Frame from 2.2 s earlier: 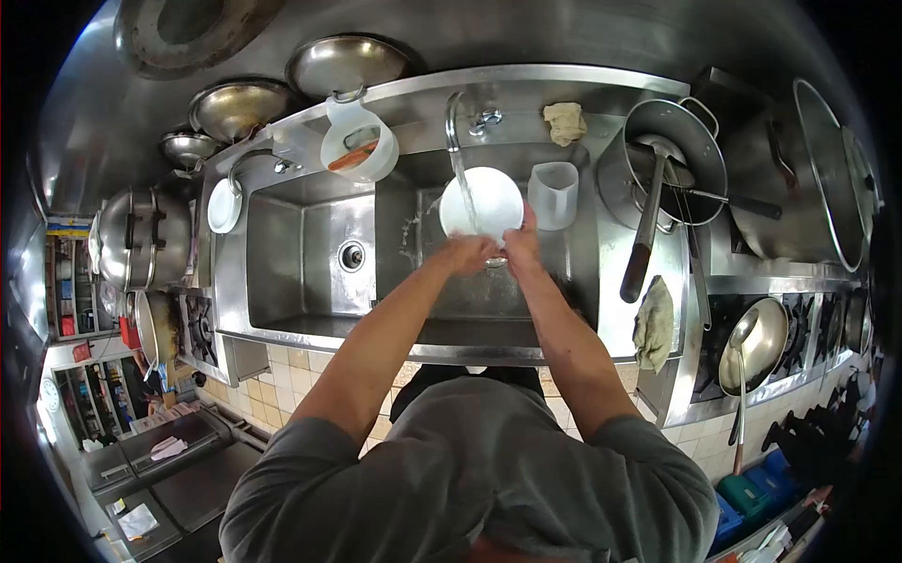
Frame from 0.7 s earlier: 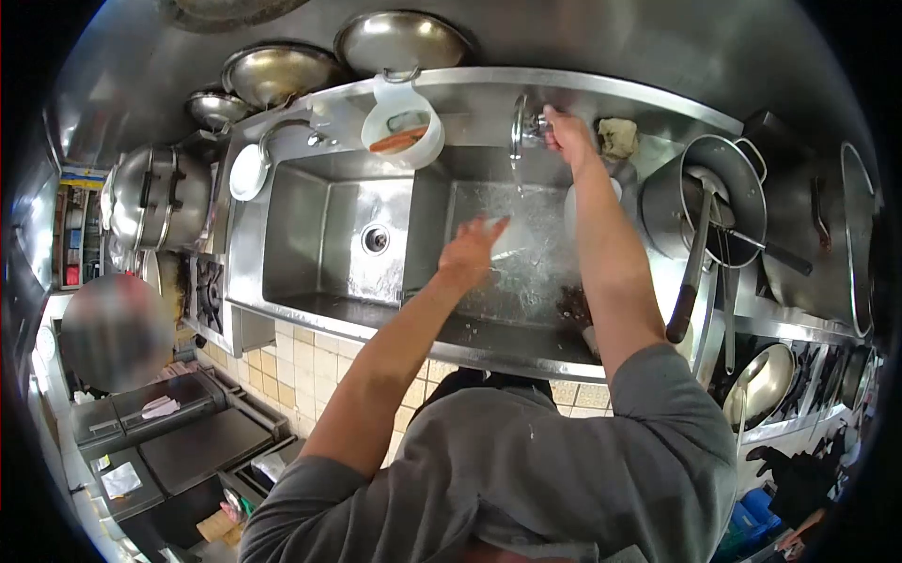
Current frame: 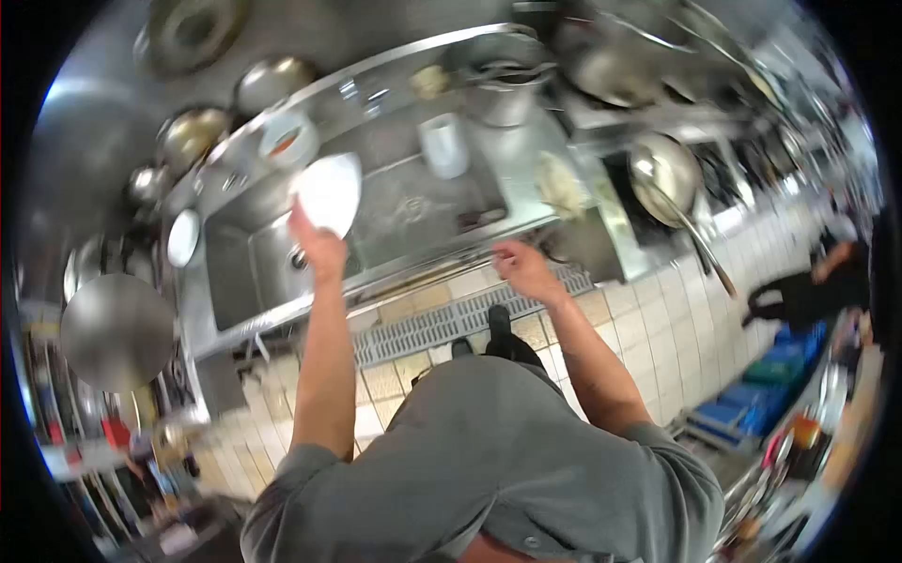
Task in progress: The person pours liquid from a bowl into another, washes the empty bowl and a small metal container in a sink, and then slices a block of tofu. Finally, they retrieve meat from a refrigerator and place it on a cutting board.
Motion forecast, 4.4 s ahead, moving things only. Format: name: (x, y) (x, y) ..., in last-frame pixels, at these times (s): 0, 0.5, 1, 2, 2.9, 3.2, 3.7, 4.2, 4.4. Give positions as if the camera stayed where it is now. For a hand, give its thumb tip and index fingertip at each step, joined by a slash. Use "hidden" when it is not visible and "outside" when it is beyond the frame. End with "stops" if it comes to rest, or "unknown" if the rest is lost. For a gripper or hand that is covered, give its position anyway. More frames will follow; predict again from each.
white bowl: (328, 194) (640, 285) (775, 351) (819, 357) (841, 439) (830, 451) stops
left hand: (329, 215)/(307, 186) (598, 310)/(624, 274) (751, 345)/(777, 337) (815, 342)/(824, 335) (844, 428)/(842, 428) (835, 441)/(833, 440) (839, 392)/(838, 390) (783, 326)/(781, 325) (775, 318)/(773, 316)
right hand: (498, 254)/(498, 245) (659, 335)/(658, 318) (756, 332)/(752, 322) (722, 431)/(719, 435) (719, 438)/(713, 438) (739, 398)/(732, 398) (722, 425)/(715, 430) (806, 473)/(804, 474) unknown

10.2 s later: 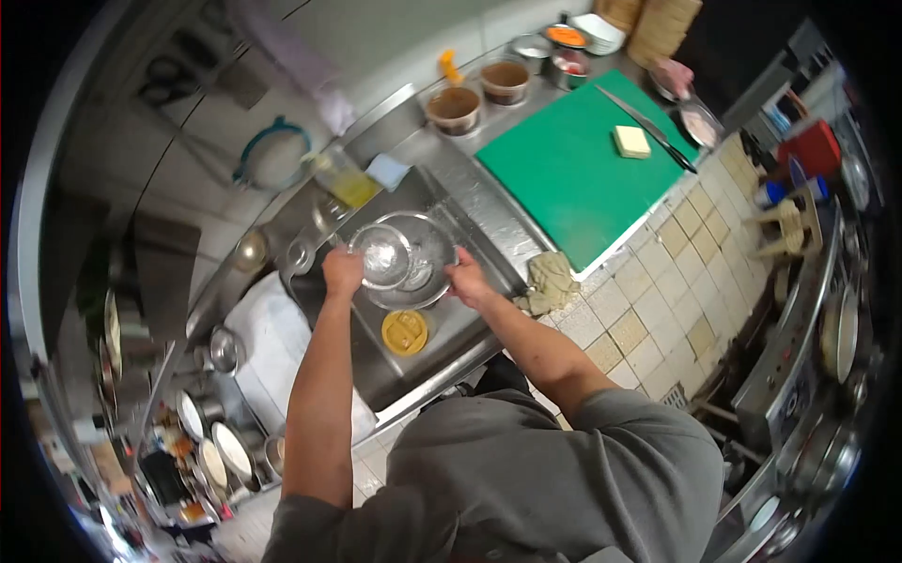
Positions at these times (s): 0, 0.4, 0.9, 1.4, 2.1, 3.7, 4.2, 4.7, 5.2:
small shallow steel bowl: (379, 256) (370, 265) (373, 315) (333, 348) (291, 327) (261, 337) stops
steel colander bowl: (409, 260) (390, 264) (373, 317) (331, 344) (273, 339) (263, 333) stops
left hand: (358, 248)/(350, 249) (354, 259)/(345, 260) (358, 347)/(354, 344) (311, 371)/(310, 365) (223, 367)/(221, 374) (100, 442)/(100, 439) (96, 363)/(97, 358) unknown
right hand: (444, 264)/(444, 245) (431, 254)/(425, 240) (347, 206)/(342, 207) (363, 278)/(365, 289) (298, 335)/(296, 315) (331, 376)/(337, 361) (394, 465)/(403, 456) unknown

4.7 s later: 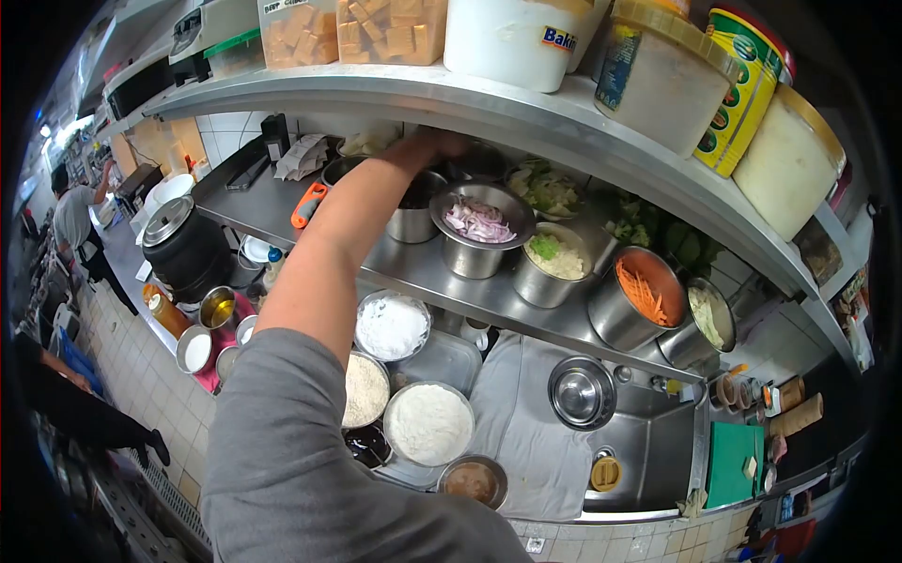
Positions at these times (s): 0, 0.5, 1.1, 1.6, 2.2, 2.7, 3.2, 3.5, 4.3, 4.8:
small cylindrical metal container: hidden (424, 145) (321, 172) (493, 513) (670, 526) (692, 483) (666, 483) (667, 485) (658, 483) (623, 493)
triangular tofu pieces: hidden hidden (330, 164) (476, 492) (658, 524) hidden hidden hidden hidden (631, 449)

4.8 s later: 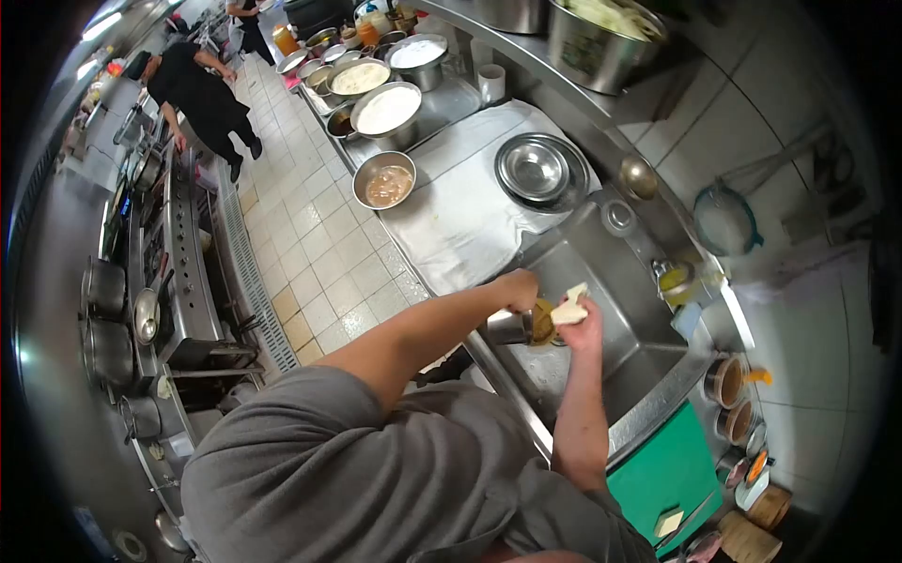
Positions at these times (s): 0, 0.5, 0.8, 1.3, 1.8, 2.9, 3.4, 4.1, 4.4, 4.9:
small cylindrical metal container: (509, 325) (498, 302) (523, 293) (592, 304) (596, 303) (592, 325) (611, 309) (644, 362) (676, 429) (680, 459)
triangular tofu pieces: (569, 305) (536, 169) stops
long black-handled knife: (686, 522) (686, 522) (686, 522) (686, 522) (686, 522) (686, 522) (686, 522) (666, 542) (666, 551) (646, 463)
left hand: (519, 306)/(518, 299) (480, 294)/(484, 278) (507, 282)/(503, 278) (585, 296)/(581, 295) (583, 305)/(582, 301) (584, 304)/(589, 312) (599, 307)/(595, 304) (633, 358)/(631, 352) (669, 430)/(670, 426) (648, 415)/(652, 413)
right hand: (579, 292)/(570, 286) (549, 156)/(555, 148) (651, 284)/(647, 274) (687, 312)/(689, 305) (645, 333)/(644, 325) (673, 297)/(672, 297) (656, 328)/(679, 320) (655, 559)/(660, 562) outside (632, 521)/(645, 513)

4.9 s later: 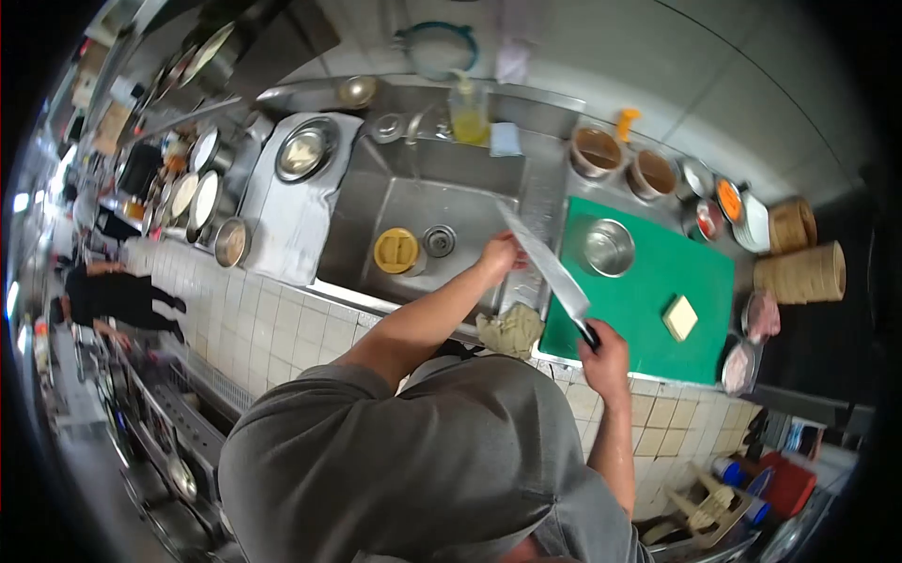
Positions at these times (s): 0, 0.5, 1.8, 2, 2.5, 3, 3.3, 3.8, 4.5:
long black-handled knife: (550, 274) (396, 177) (405, 193) (416, 214) (484, 308) (591, 391) (669, 462) (654, 512) (678, 417)
square tofu block: (679, 317) (679, 317) (679, 317) (679, 317) (679, 317) (679, 317) (679, 317) (697, 323) (604, 269)
left hand: (521, 236)/(527, 232) (421, 194)/(426, 197) (430, 165)/(431, 182) (425, 154)/(429, 171) (482, 161)/(460, 129) (466, 242)/(462, 237) (626, 321)/(622, 304) (706, 342)/(707, 309) (598, 234)/(633, 257)
right hand: (583, 338)/(590, 320) (432, 208)/(434, 200) (435, 251)/(443, 238) (445, 277)/(454, 266) (487, 351)/(504, 347) (577, 444)/(584, 441) (634, 504)/(637, 502) (609, 531)/(611, 531) (653, 433)/(648, 428)

